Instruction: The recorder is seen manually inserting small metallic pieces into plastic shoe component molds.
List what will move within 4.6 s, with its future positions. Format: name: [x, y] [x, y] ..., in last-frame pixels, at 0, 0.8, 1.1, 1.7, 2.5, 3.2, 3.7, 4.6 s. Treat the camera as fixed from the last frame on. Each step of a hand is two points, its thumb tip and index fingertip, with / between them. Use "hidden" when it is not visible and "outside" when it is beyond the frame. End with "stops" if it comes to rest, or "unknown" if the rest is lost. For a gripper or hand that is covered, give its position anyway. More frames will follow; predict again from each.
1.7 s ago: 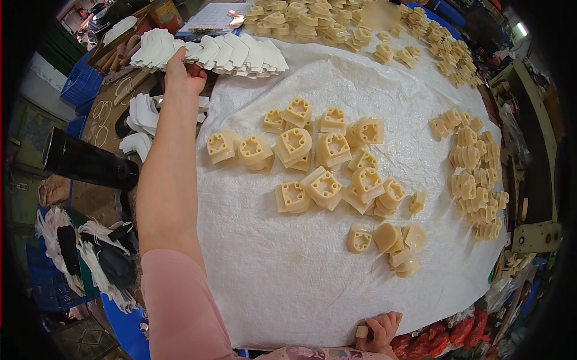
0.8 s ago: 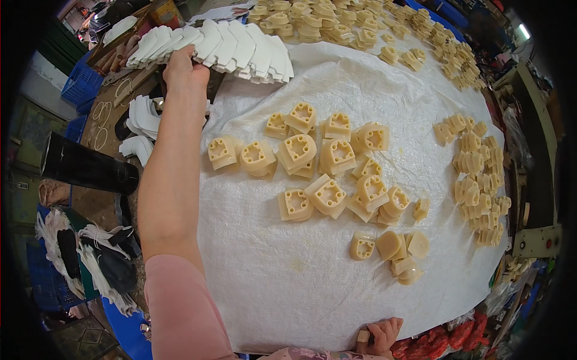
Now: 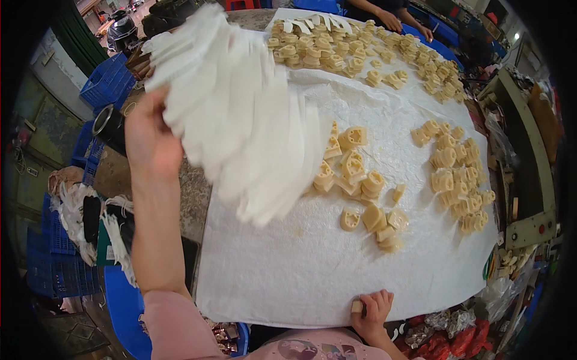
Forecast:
fanned stack of white cut strips: [236, 117] [250, 266] [244, 268] [247, 265] [241, 280] [244, 282] [247, 284] [246, 302]
left hand: [163, 88]/[179, 74] [214, 275]/[205, 256] [217, 311]/[199, 297] [232, 306]/[220, 291] [217, 317]/[206, 298] [220, 303]/[211, 295] [226, 324]/[216, 321] outside

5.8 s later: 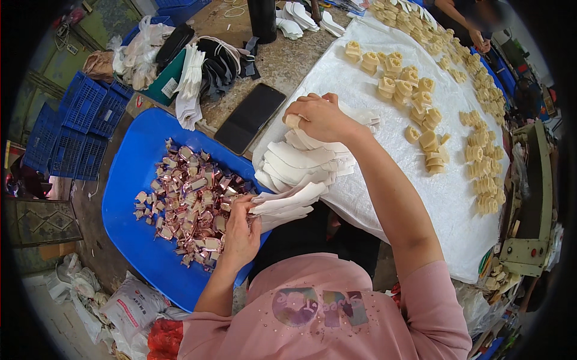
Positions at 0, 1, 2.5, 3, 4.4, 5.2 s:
fanned stack of white cut strips: [305, 164] [308, 174] [329, 148] [328, 143] [386, 117] [386, 117]
stack of beige plastic heels: hidden hidden hidden hidden [479, 156] [476, 172]
left hand: [257, 218]/[254, 203] [304, 260]/[314, 250] [305, 116]/[310, 100] [315, 133]/[309, 100] [458, 168]/[480, 149] [459, 165]/[481, 164]
right hand: [299, 121]/[290, 121] [298, 138]/[294, 140] [390, 133]/[390, 117] [366, 137]/[363, 111] [491, 214]/[506, 210] [496, 200]/[504, 202]

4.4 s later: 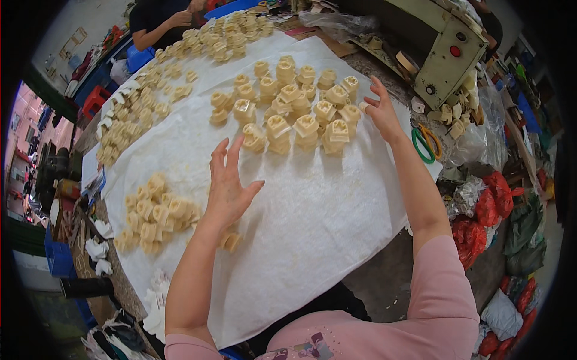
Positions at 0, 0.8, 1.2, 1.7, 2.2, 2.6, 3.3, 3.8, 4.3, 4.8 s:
stack of beige plastic heels: [350, 86] [360, 80] [354, 80] [347, 105] [344, 142] [339, 158] [323, 175] hidden hidden hidden
stack of beige plastic heels: [253, 138] [281, 141] [296, 141] [291, 149] [304, 168] [312, 174] [305, 177] [296, 196] [268, 238] [241, 277]
beige plastic heel: hidden hidden hidden hidden hidden [354, 124] [354, 124] [354, 124] [354, 124] [368, 127]
left hand: [257, 185]/[242, 137] [266, 159]/[274, 126] [298, 171]/[293, 127] [295, 157]/[292, 131] [309, 182]/[305, 146] [305, 190]/[314, 140] [301, 194]/[312, 145] [288, 215]/[297, 181] [259, 266]/[262, 236] [246, 300]/[251, 256]
right hand: [364, 109]/[371, 77] [351, 89]/[362, 71] [343, 95]/[359, 70] [335, 123]/[354, 89] [337, 164]/[354, 127] [338, 153]/[346, 130] [328, 153]/[332, 142] [331, 161]/[338, 137] [243, 239]/[239, 222] [343, 137]/[350, 109]

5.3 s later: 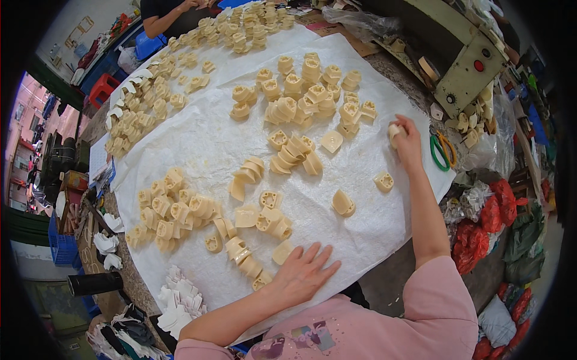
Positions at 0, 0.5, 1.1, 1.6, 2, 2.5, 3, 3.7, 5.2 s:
beige plastic heel: [395, 133] [307, 209] [311, 237] hidden hidden hidden hidden hidden hidden
stack of beige plastic heels: [281, 111] [281, 111] [281, 111] [281, 111] [281, 111] [282, 110] [264, 124] [285, 152] hidden
left hand: [319, 282]/[341, 262] [271, 258]/[275, 233] [293, 167]/[289, 128] [269, 215]/[282, 180] [260, 231]/[277, 189] [285, 125]/[283, 94] [271, 135]/[259, 104] [296, 152]/[297, 125] [249, 200]/[247, 158]
right hand: [393, 130]/[394, 120] [305, 223]/[308, 197] [349, 142]/[356, 113] [376, 103]/[379, 88] [346, 99]/[346, 80] [346, 100]/[348, 87] [374, 96]/[375, 84] [299, 198]/[291, 163] [323, 118]/[319, 86]

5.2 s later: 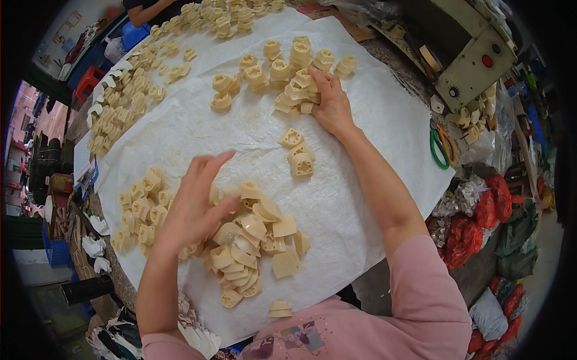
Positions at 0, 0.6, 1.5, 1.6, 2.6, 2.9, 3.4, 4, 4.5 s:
stack of beige plastic heels: [304, 86] [320, 82] [316, 85] [310, 87] hidden hidden hidden hidden hidden
left hand: [231, 200]/[227, 153] [297, 117]/[300, 99] [203, 251]/[206, 221] [206, 256]/[208, 226] [247, 304]/[242, 295] [222, 297]/[204, 290] [215, 274]/[205, 257] [211, 265]/[200, 254] [201, 270]/[201, 265]
right hand: [314, 104]/[310, 70] [318, 94]/[334, 61] [311, 107]/[322, 65] [307, 112]/[316, 68] [290, 134]/[287, 103] [293, 148]/[284, 126] [271, 181]/[262, 166] [237, 246]/[210, 210] [248, 274]/[214, 269]

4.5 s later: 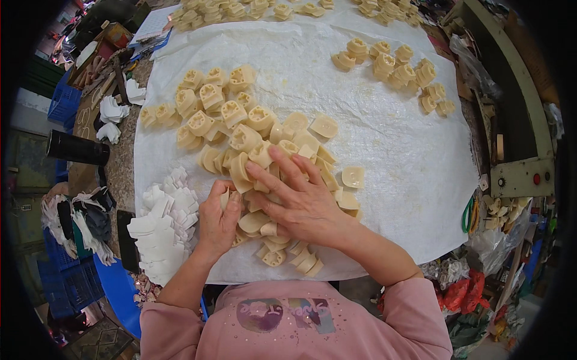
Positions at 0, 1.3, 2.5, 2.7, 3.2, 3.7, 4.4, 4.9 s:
stack of beige plastic heels: [435, 94] [430, 86] [462, 106] [411, 124] hidden hidden hidden hidden
stack of beige plastic heels: [384, 67] [384, 67] [384, 67] [384, 67] [384, 67] [373, 60] [325, 34] [285, 172]
stack of beige plastic heels: [425, 74] [425, 74] [425, 74] [425, 74] [425, 74] [420, 71] [462, 81] [416, 133]
stack of beige plastic heels: [357, 50] [357, 50] [308, 106] [296, 152] hidden hidden hidden hidden
left hand: [239, 193]/[234, 188] [426, 351]/outside [316, 125]/[331, 97] [285, 196]/[315, 168] [307, 146]/[350, 112] [379, 83]/[392, 58] [336, 50]/[335, 27] [282, 202]/[309, 164]
right hand: [282, 222]/[256, 200] [422, 95]/[431, 76] [460, 103]/[461, 97] [401, 130]/[404, 101] [393, 119]/[417, 70] [415, 82]/[422, 58] [451, 78]/[471, 76] [384, 174]/[420, 118]

